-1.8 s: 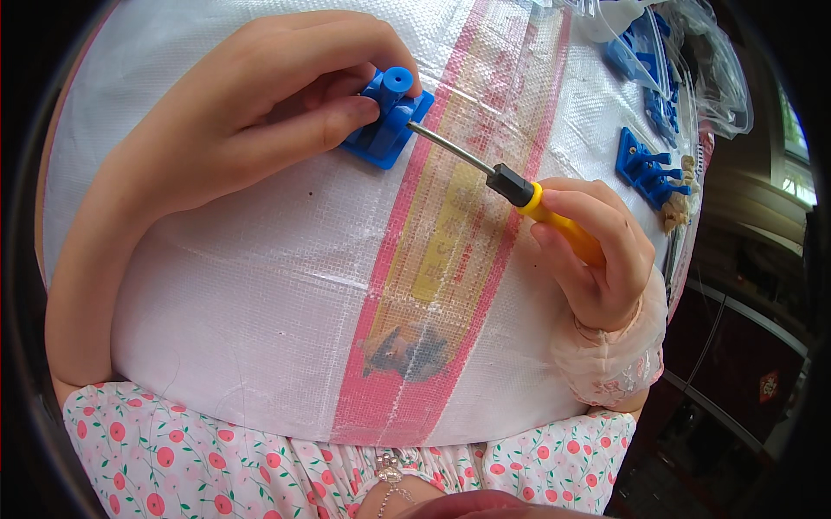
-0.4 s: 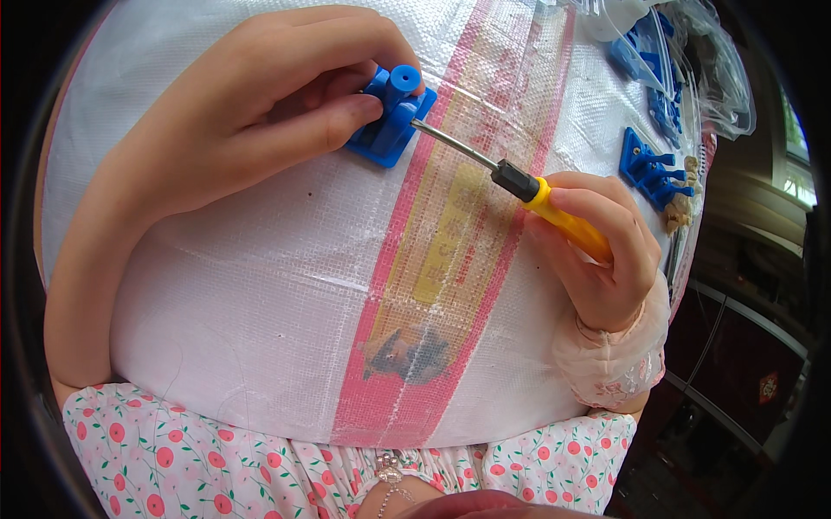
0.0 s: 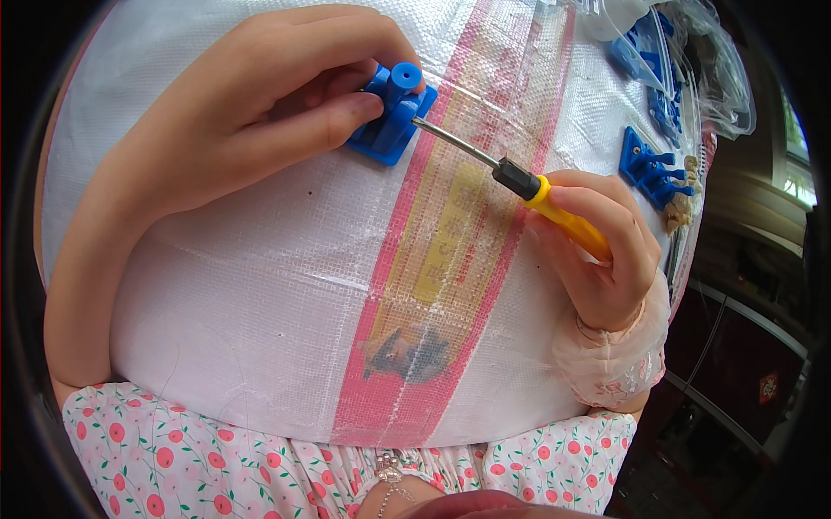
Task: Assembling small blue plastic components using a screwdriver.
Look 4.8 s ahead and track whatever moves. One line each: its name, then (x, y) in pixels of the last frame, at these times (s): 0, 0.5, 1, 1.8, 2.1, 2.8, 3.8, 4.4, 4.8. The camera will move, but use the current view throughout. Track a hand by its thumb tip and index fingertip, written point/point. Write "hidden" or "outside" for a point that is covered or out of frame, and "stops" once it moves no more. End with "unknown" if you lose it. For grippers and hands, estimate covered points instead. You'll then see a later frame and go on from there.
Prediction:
left hand: (337, 98)/(387, 91) (333, 94)/(387, 87) (334, 101)/(387, 88) (349, 141)/(395, 89) (350, 141)/(395, 90) (348, 139)/(395, 89) (339, 129)/(394, 79) stops
right hand: (528, 223)/(548, 188) (531, 222)/(551, 186) (535, 215)/(552, 179) (536, 216)/(552, 185) (538, 226)/(558, 188) (536, 233)/(562, 195) (568, 208)/(577, 176) (572, 207)/(578, 169) (567, 209)/(584, 167)

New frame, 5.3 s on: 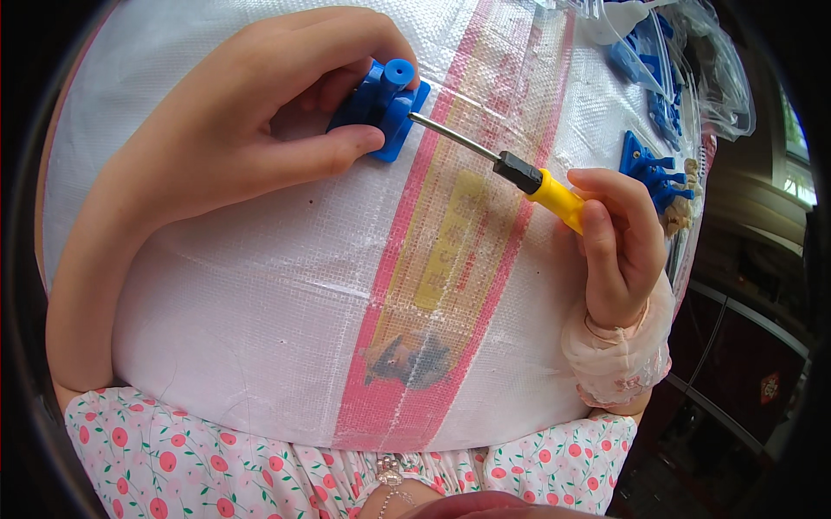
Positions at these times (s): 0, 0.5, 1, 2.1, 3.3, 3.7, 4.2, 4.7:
right hand: (583, 207)/(574, 179) (578, 206)/(570, 176) (559, 209)/(575, 171) (552, 213)/(575, 173) (548, 207)/(567, 173) (558, 204)/(561, 177) (560, 204)/(558, 177) (548, 207)/(559, 180)

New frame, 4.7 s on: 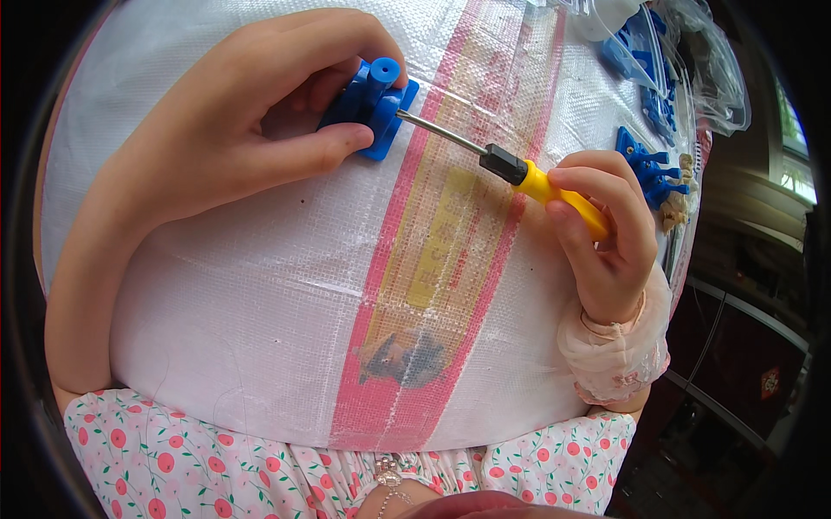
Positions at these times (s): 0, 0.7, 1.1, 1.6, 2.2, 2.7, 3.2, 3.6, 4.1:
yellow-handled screwdriver: (504, 165) (507, 170) (504, 171) (508, 171) (504, 181) (526, 159) (513, 172) (511, 175) (507, 181)
right hand: (542, 204)/(551, 177) (566, 199)/(553, 180) (536, 220)/(557, 190) (560, 213)/(566, 188) (561, 211)/(566, 181) (566, 205)/(578, 174) (559, 215)/(571, 186) (561, 215)/(567, 184) (531, 228)/(575, 147)

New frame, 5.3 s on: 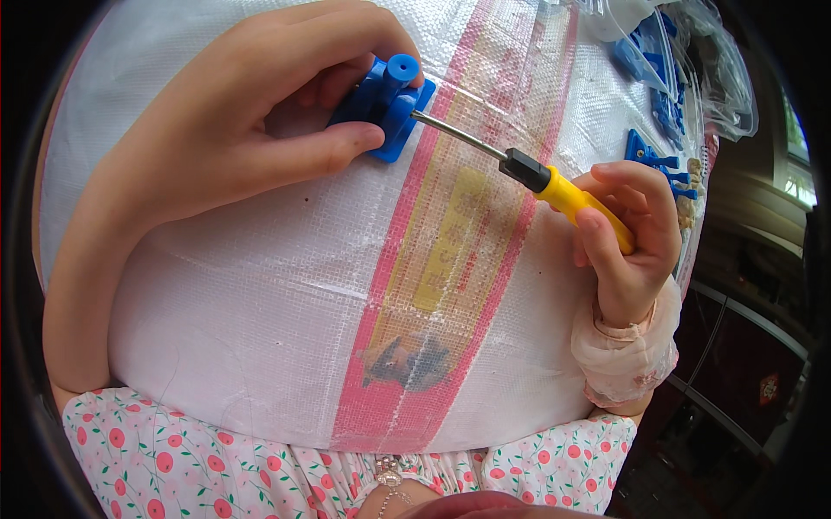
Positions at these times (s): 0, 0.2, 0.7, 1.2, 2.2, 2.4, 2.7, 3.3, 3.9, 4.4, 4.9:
right hand: (569, 214)/(596, 165) (567, 213)/(593, 165) (570, 214)/(601, 161) (570, 220)/(607, 173) (550, 226)/(584, 185) (564, 226)/(587, 181) (574, 219)/(583, 177) (559, 222)/(583, 181) (562, 222)/(581, 184) stops

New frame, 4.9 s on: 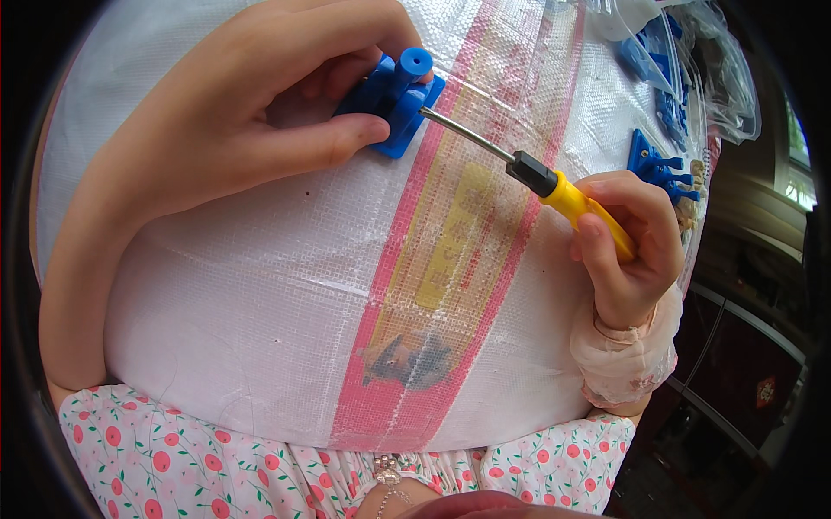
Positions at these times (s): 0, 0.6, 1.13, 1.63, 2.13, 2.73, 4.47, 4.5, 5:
left hand: (341, 123)/(404, 79) (341, 129)/(400, 83) (342, 127)/(402, 81) (340, 126)/(403, 82) (338, 125)/(401, 80) (342, 124)/(403, 77) (340, 119)/(404, 73) (339, 118)/(403, 73) (357, 128)/(396, 80)
right hand: (573, 223)/(590, 185) (579, 215)/(597, 181) (577, 218)/(597, 179) (579, 219)/(598, 179) (586, 220)/(597, 187) (574, 219)/(592, 185) (554, 224)/(581, 188) (553, 224)/(579, 188) (541, 230)/(560, 207)

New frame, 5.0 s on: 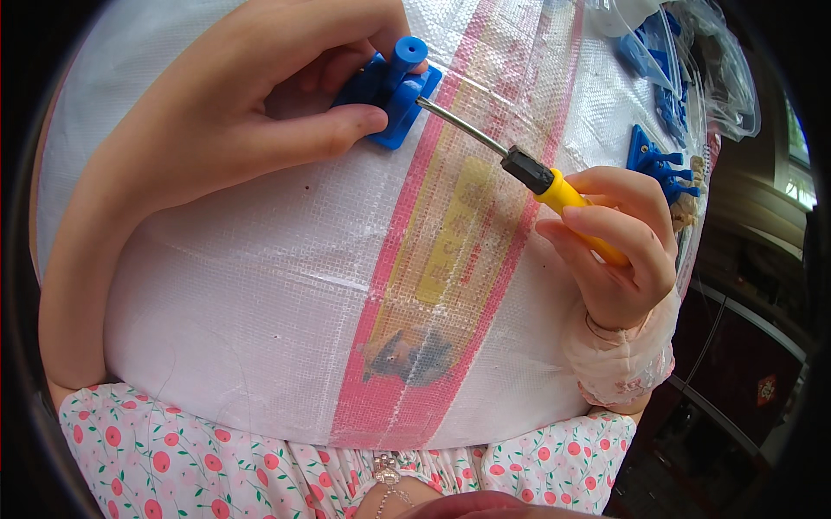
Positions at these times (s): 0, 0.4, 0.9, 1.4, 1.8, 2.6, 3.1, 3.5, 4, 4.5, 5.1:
left hand: (356, 125)/(396, 76) (391, 150)/(404, 89) (380, 148)/(399, 89) (391, 147)/(404, 87) (392, 150)/(408, 87) (393, 148)/(410, 85) (391, 150)/(408, 87) (379, 146)/(398, 88) (394, 145)/(409, 83) stops
right hand: (541, 227)/(560, 203) (554, 228)/(571, 187) (555, 224)/(573, 190) (549, 224)/(575, 196) (544, 223)/(573, 193) (551, 222)/(572, 183) (552, 217)/(577, 182) (551, 218)/(578, 191) (550, 217)/(578, 186) (558, 221)/(577, 180) (555, 215)/(577, 182)

